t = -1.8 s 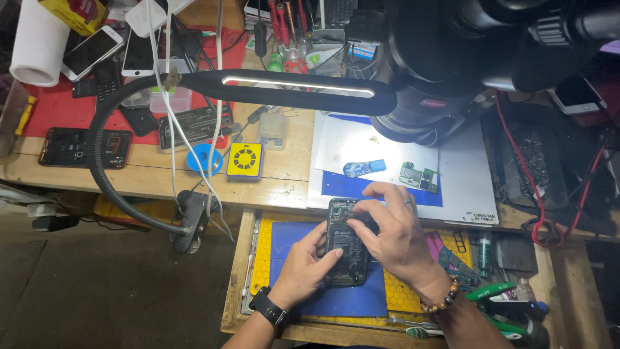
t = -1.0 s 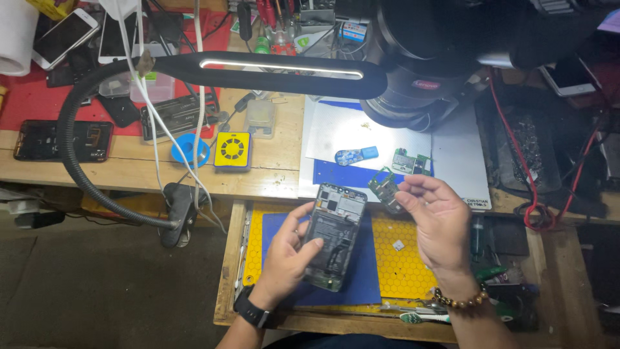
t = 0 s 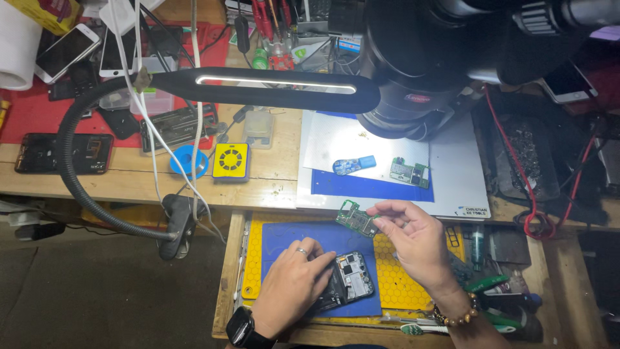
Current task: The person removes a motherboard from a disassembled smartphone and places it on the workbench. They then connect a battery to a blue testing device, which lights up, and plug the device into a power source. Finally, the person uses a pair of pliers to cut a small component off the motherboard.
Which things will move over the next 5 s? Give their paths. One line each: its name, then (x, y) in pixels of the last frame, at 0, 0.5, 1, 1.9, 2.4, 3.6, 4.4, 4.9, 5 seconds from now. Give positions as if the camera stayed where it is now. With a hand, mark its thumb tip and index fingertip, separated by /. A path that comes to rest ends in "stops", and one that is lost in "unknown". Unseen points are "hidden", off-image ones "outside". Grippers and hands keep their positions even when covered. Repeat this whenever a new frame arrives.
opened smartphone chassis: (332, 284) (330, 283) (330, 283) (330, 283) (330, 283) (330, 283) (330, 283) (315, 283) (312, 283)
green phone motherboard: (357, 219) (348, 240) (353, 235) (354, 227) (353, 230) (337, 155) (347, 151) stops
black phone battery: (327, 286) (322, 287) (322, 287) (322, 287) (322, 287) (322, 287) (322, 287) (314, 283) (312, 283)
blue battery tester board: (354, 165) (354, 165) (354, 165) (354, 165) (354, 165) (385, 167) (366, 252) (363, 238) (364, 233)
left hand: (330, 273)/(332, 256) (323, 232)/(337, 232) (341, 248)/(346, 231) (351, 246)/(352, 233) (338, 228)/(343, 219) (317, 156)/(322, 140) (330, 232)/(333, 227) (308, 316)/(301, 293) (305, 313)/(295, 294)
right hand: (379, 222)/(376, 206) (374, 247)/(372, 243) (373, 235)/(371, 221) (368, 238)/(367, 214) (369, 231)/(359, 216) (396, 182)/(399, 162) (374, 270)/(376, 249) (370, 260)/(372, 247) (356, 281)/(352, 265)

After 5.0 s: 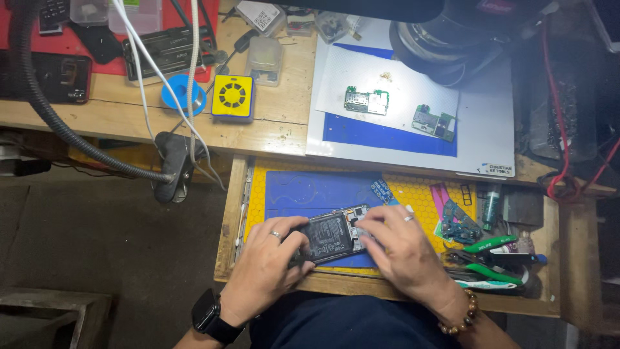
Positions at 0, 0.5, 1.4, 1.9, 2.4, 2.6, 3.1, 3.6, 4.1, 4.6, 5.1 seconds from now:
opened smartphone chassis: (327, 238) (321, 236) (329, 230) (327, 226) (337, 232) (337, 229) (296, 204) (288, 199) stops
black phone battery: (324, 238) (319, 236) (328, 231) (335, 236) (412, 199) (413, 200) (404, 197) (370, 215) (355, 241) (358, 232) (360, 238)
blue battery tester board: (384, 193) (384, 193) (384, 193) (384, 193) (384, 193) (384, 193) (384, 193) (384, 193) (384, 193) (402, 187) (381, 197)
left hand: (310, 266)/(302, 247) (309, 267)/(296, 249) (317, 262)/(303, 232) (325, 274)/(312, 217) (325, 264)/(319, 210) (325, 258)/(322, 204) (300, 233)/(275, 184) (305, 222)/(264, 191) (346, 235)/(345, 222) (346, 223)/(348, 204) (346, 221)/(353, 212)
right hand: (364, 238)/(362, 222) (354, 245)/(357, 240) (349, 237)/(355, 219) (362, 234)/(357, 217) (437, 196)/(427, 184) (439, 197)/(427, 184) (432, 194)/(423, 181) (390, 203)/(388, 191) (365, 225)/(363, 217) (388, 197)/(398, 183) (383, 203)/(379, 192)

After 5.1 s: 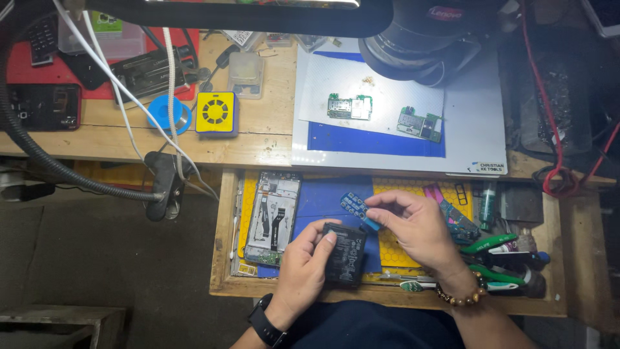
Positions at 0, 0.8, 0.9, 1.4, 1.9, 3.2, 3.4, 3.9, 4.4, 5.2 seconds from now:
black phone battery: (342, 255) (344, 256) (348, 257) (375, 252) (396, 255) (368, 259) (366, 258) (363, 250) (358, 236) (358, 231)
blue battery tester board: (360, 211) (340, 220) (341, 219) (334, 218) (337, 228) (345, 216) (343, 213) (338, 203) (336, 179) (336, 186)
left hand: (333, 235)/(340, 225) (327, 225)/(339, 230) (327, 225)/(338, 233) (324, 222)/(330, 227) (328, 222)/(338, 217) (342, 230)/(345, 205) (341, 225)/(343, 203) (334, 216)/(337, 197) (331, 199)/(334, 179) (336, 204)/(339, 184)
right hand: (371, 214)/(366, 203) (375, 231)/(365, 224) (365, 248)/(362, 233) (387, 233)/(380, 225) (388, 227)/(366, 227) (366, 234)/(357, 226) (364, 233)/(356, 229) (363, 225)/(353, 221) (366, 208)/(350, 206) (364, 205)/(354, 202)

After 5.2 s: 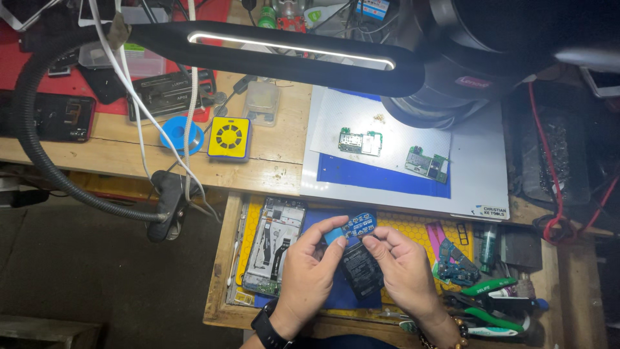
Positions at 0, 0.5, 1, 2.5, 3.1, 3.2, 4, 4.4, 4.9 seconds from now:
black phone battery: (361, 269) (364, 267) (364, 268) (344, 271) (327, 221) (324, 221) (350, 248) (355, 255) (355, 259)
blue battery tester board: (351, 230) (351, 234) (352, 236) (341, 236) (322, 178) (324, 180) (357, 209) (363, 218) (363, 222)
white charging cable: (165, 138) (165, 138) (165, 138) (165, 138) (165, 138) (165, 138) (165, 138) (165, 138) (179, 154)
left hand: (344, 241)/(347, 221) (344, 245)/(346, 224) (344, 248)/(348, 228) (335, 253)/(331, 226) (317, 200)/(314, 171) (317, 202)/(315, 172) (206, 236)/(199, 221) (208, 231)/(205, 219) (218, 218)/(200, 199)
right hand: (369, 241)/(359, 237) (369, 241)/(360, 235) (369, 243)/(360, 240) (353, 252)/(348, 234) (340, 187)/(335, 177) (342, 189)/(337, 182) (373, 224)/(367, 216) (378, 231)/(372, 224) (376, 235)/(370, 228)

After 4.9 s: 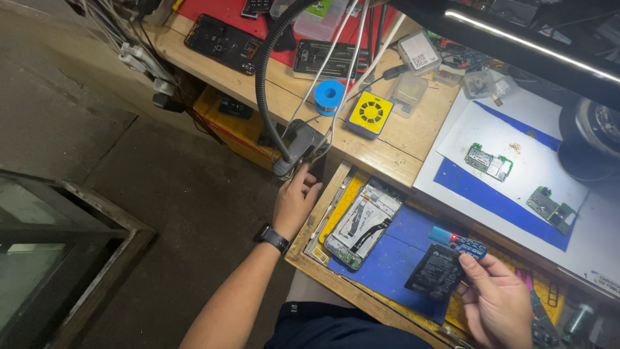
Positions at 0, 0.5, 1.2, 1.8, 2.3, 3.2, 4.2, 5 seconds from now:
black phone battery: (435, 273) (432, 276) (422, 276) (422, 276) (425, 280) (431, 296) (432, 291) (445, 259)
blue battery tester board: (458, 242) (452, 245) (440, 244) (441, 245) (442, 248) (438, 257) (437, 255) (454, 219)
white charging cable: (336, 116) (314, 135) (307, 166) (287, 176) (353, 170) (367, 171) (332, 178) (333, 180)
left hand: (319, 185)/(310, 163) (294, 205)/(292, 203) (265, 276)/(265, 272) (252, 257)/(257, 255) (350, 253)/(351, 244) (412, 253)/(412, 240) (423, 280)/(423, 258) (400, 268)/(401, 252)
right hand: (469, 259)/(463, 251) (464, 264)/(456, 255) (453, 261)/(444, 253) (453, 261)/(444, 252) (454, 265)/(445, 255) (453, 271)/(438, 263) (451, 270)/(441, 262) (470, 232)/(454, 224)

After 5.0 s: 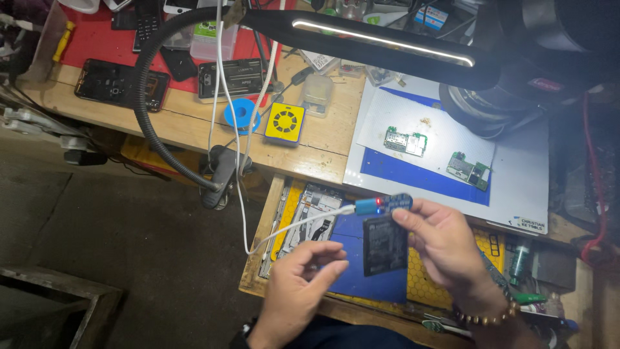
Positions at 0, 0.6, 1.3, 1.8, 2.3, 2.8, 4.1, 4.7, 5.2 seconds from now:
black phone battery: (385, 244) (362, 153) (358, 141) (358, 141) (363, 160) (384, 166) (366, 118) stops
blue battery tester board: (384, 204) (341, 119) (334, 111) (335, 111) (346, 123) (372, 128) (368, 84) (369, 86) hidden
white charging cable: (241, 204) (236, 204) (240, 192) (240, 193) (241, 185) (236, 156) (280, 183) (233, 170) (274, 184)
left hand: (341, 267)/(341, 250) (265, 230)/(250, 213) (258, 205)/(257, 200) (251, 209)/(253, 202) (297, 192)/(296, 185) (291, 165)/(292, 151) (291, 84)/(291, 64) (358, 139)/(367, 81) (300, 81)/(306, 69)
right hand: (399, 212)/(386, 208) (356, 120)/(356, 126) (348, 110)/(349, 114) (348, 110)/(348, 114) (360, 127)/(360, 130) (388, 132)/(382, 134) (383, 90)/(385, 80) stops

